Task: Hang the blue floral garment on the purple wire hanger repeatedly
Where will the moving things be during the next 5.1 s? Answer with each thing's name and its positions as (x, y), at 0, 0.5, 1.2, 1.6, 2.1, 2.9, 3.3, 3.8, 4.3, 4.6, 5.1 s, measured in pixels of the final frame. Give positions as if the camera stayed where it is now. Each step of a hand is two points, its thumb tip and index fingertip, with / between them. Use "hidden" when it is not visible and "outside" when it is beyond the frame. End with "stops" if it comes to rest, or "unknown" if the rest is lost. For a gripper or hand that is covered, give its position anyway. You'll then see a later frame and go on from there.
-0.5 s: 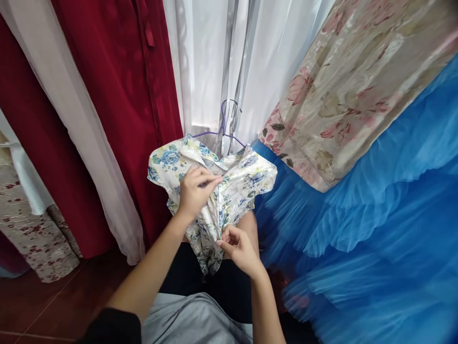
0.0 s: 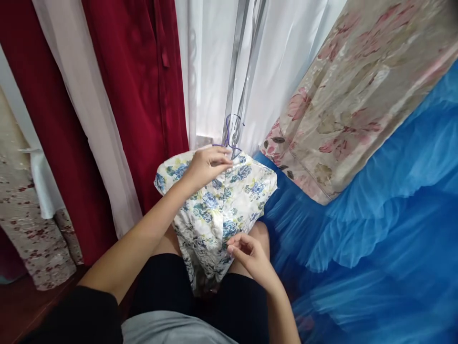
blue floral garment: (215, 205) (215, 202) (211, 202) (221, 234) (225, 251) (218, 226) (217, 205) (217, 210) (213, 202) (150, 244) (225, 201)
purple wire hanger: (229, 141) (229, 141) (229, 141) (229, 141) (229, 141) (229, 141) (229, 141) (229, 141) (194, 137) (163, 163) (253, 137)
left hand: (233, 163)/(234, 163) (221, 171)/(241, 167) (157, 162)/(152, 156) (196, 207)/(201, 208) (227, 244)/(225, 242) (191, 202)/(178, 209) (169, 166)/(174, 167) (183, 145)/(181, 144) (190, 137)/(185, 148) (189, 130)/(192, 161) (181, 150)/(203, 158)
right hand: (228, 244)/(229, 246) (224, 175)/(226, 184) (218, 204)/(220, 211) (233, 243)/(234, 243) (242, 214)/(234, 220) (248, 161)/(247, 167) (252, 165)/(249, 168) (264, 165)/(257, 175) (249, 150)/(249, 169) (227, 181)/(225, 170) (291, 168)/(289, 173)

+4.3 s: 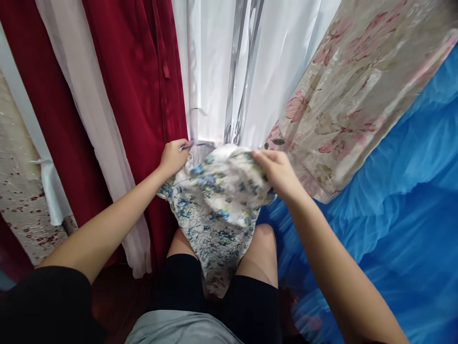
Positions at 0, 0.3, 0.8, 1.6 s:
blue floral garment: (218, 205) (160, 248) (229, 204) (225, 209)
purple wire hanger: (198, 143) (169, 170) (254, 141) (238, 156)
left hand: (194, 143)/(189, 154) (193, 137)/(196, 167) (186, 157)/(206, 163) (205, 219)/(201, 214)
right hand: (251, 154)/(252, 172) (231, 184)/(229, 173) (292, 169)/(290, 174) (264, 226)/(258, 228)

